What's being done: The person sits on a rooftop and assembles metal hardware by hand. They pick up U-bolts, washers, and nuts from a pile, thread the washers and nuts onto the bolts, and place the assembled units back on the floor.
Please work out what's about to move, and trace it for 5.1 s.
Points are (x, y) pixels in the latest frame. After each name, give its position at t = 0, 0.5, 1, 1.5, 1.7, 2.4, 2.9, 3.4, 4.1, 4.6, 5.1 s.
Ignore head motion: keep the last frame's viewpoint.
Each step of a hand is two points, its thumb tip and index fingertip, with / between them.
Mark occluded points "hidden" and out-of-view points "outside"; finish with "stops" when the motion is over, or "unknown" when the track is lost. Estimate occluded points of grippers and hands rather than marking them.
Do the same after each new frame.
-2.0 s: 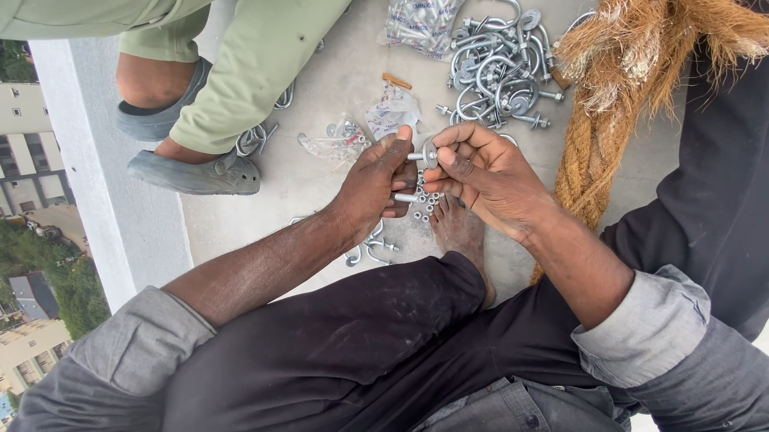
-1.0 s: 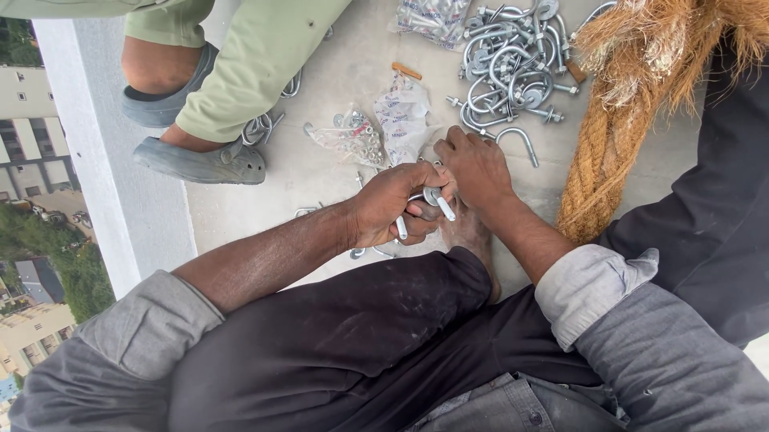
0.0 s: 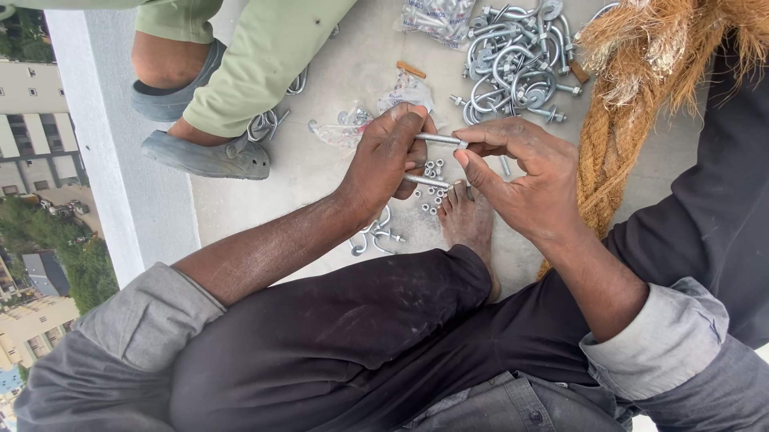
steel U-bolt: (418, 158) (432, 154) (435, 160) (431, 157) (432, 160) (425, 160) (427, 155) (425, 152) (423, 145) (423, 147) (426, 153)
small hex nut: (463, 143) (476, 134) (479, 143) (478, 138) (476, 143) (468, 144) (470, 138) (465, 135) (455, 125) (452, 126) (452, 131)
left hand: (417, 113)/(426, 139) (430, 124)/(434, 132) (438, 130)/(441, 137) (435, 127)/(435, 135) (436, 131)/(437, 139) (428, 130)/(427, 137) (430, 124)/(430, 132) (430, 124)/(429, 132) (424, 113)/(421, 120) (422, 116)/(421, 122) (424, 122)/(425, 128)
right hand: (458, 158)/(464, 132) (466, 148)/(476, 122) (478, 140)/(486, 146) (465, 151)/(483, 131) (473, 148)/(477, 147) (463, 154)/(463, 136) (467, 147)/(469, 141) (497, 133)/(466, 153) (535, 125)/(468, 154) (544, 118)/(461, 152) (551, 117)/(461, 146)

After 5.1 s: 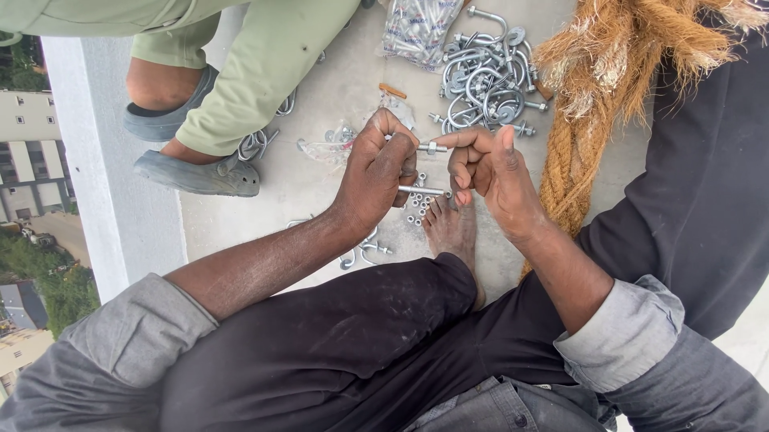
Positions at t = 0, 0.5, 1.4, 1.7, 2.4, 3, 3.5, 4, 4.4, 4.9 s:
steel U-bolt: (408, 168) (408, 167) (409, 168) (410, 174) (436, 188) (431, 174) (435, 160) (418, 147) (413, 141) (414, 141)
small hex nut: (431, 148) (432, 148) (426, 149) (431, 158) (442, 164) (428, 153) (434, 137) (418, 125) (414, 119) (415, 119)
small hex nut: hidden hidden hidden hidden hidden hidden hidden (466, 136) (451, 153) (449, 153)
left hand: (405, 139)/(407, 145) (407, 137)/(408, 145) (408, 141)/(409, 149) (410, 145)/(411, 150) (439, 178)/(430, 169) (421, 158)/(423, 159) (424, 142)/(428, 141) (413, 131)/(413, 135) (407, 124)/(402, 128) (408, 126)/(402, 130)
right hand: (518, 132)/(441, 161) (519, 134)/(438, 148) (498, 138)/(441, 147) (443, 162)/(441, 159) (446, 152)/(459, 174) (443, 174)/(448, 166) (453, 196)/(454, 195) (468, 143)/(464, 131) (453, 168)/(449, 147) (448, 164)/(449, 146)

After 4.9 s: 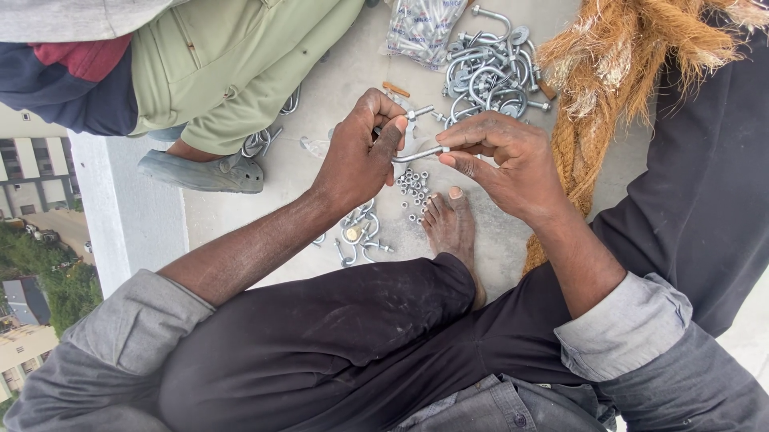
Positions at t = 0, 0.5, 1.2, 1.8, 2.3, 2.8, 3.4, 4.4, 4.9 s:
small hex nut: (445, 149) (442, 152) (442, 132) (444, 149) (442, 147) (446, 144) (455, 157) stops
right hand: (443, 159)/(444, 141) (438, 162)/(440, 144) (642, 77)/(484, 60) (437, 161)/(443, 136) (435, 161)/(441, 138) (439, 159)/(441, 137) (448, 149)/(466, 166) (453, 146)/(477, 185) (451, 145)/(457, 166)

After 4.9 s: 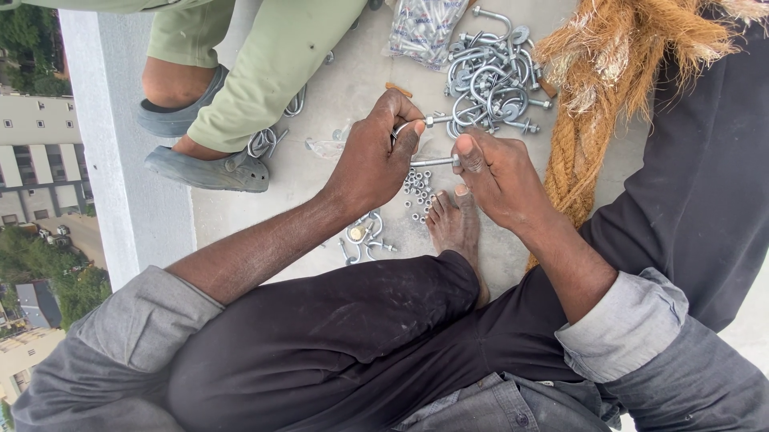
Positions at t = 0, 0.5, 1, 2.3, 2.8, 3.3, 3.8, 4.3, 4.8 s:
steel U-bolt: (421, 143) (418, 134) (415, 128) (421, 129) (426, 129) (429, 140) (412, 105) (384, 100) (355, 96)
small hex nut: (430, 121) (425, 111) (417, 106) (430, 105) (430, 105) (436, 116) (408, 100) (382, 85) (356, 70)
small hex nut: (455, 160) (454, 147) (450, 141) (454, 144) (457, 143) (462, 157) (443, 107) (409, 99) (378, 92)
left hand: (421, 126)/(416, 124) (416, 120)/(413, 116) (411, 112)/(407, 111) (418, 111)/(412, 108) (421, 113)/(416, 112) (423, 120)/(420, 121) (399, 79)/(393, 111) (379, 128)/(364, 137) (348, 75)/(350, 82)
right hand: (456, 145)/(463, 167) (443, 163)/(456, 146) (456, 151)/(465, 172) (441, 157)/(460, 152) (447, 164)/(459, 144) (455, 164)/(470, 158) (460, 153)/(448, 163) (487, 132)/(432, 101) (486, 141)/(434, 101)

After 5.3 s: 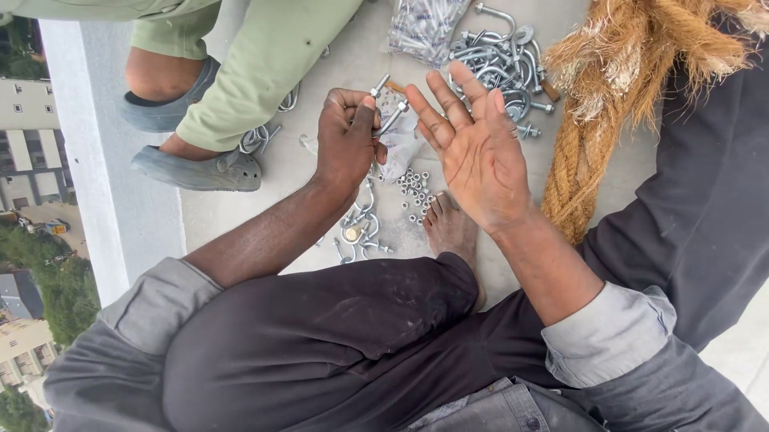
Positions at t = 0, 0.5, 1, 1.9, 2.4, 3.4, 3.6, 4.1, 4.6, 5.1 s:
steel U-bolt: (379, 114) (412, 138) (431, 100) (435, 83) hidden hidden hidden hidden hidden hidden
small hex nut: (402, 107) (424, 126) hidden hidden hidden hidden hidden hidden hidden hidden
bunch of bare U-bolts: hidden (298, 225) (298, 225) (298, 225) (298, 225) (335, 214) (320, 220) (395, 194) (433, 203) (437, 210)
left hand: (369, 99)/(371, 105) (407, 132)/(409, 137) (409, 105)/(409, 106) (419, 90)/(422, 95) (319, 166)/(330, 174) (333, 207)/(326, 202) (327, 212)/(320, 207) (396, 193)/(401, 181) (310, 110)/(288, 111) (322, 136)/(295, 123)
right hand: (500, 101)/(451, 64) (454, 110)/(435, 99) (525, 101)/(491, 70) (493, 63)/(505, 22) (545, 64)/(545, 46) (481, 95)/(495, 61) (460, 97)/(473, 66) (410, 153)/(402, 176) (439, 157)/(426, 183) (443, 161)/(430, 192)

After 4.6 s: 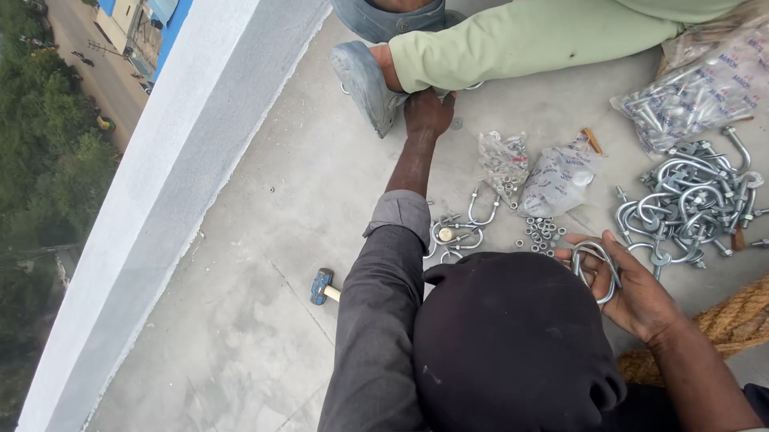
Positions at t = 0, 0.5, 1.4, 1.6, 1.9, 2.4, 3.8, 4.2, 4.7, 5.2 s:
bunch of bare U-bolts: (595, 271) (591, 276) (594, 262) (594, 258) (602, 257) (597, 251) (606, 239) (612, 255) (612, 266) hidden
steel U-bolt: hidden hidden hidden hidden hidden hidden (436, 116) (452, 124) (553, 201) (678, 191)
loose steel U-bolts: (469, 86) (464, 97) (500, 121) (518, 101) (518, 101) (518, 101) (518, 101) (518, 101) (518, 101) hidden
left hand: (454, 95)/(428, 82) (447, 124)/(430, 98) (478, 122)/(457, 78) (488, 137)/(473, 100) (472, 121)/(457, 87) (471, 122)/(456, 98) (436, 131)/(437, 122) (445, 122)/(447, 117) (559, 197)/(552, 197) (672, 193)/(688, 178)
right hand: (609, 230)/(566, 240) (606, 234)/(558, 248) (602, 224)/(556, 236) (595, 224)/(549, 235) (598, 224)/(553, 234) (591, 221)/(550, 231) (576, 241)/(583, 233) (603, 248)/(606, 239) (598, 271)/(603, 251) (540, 179)/(545, 171)

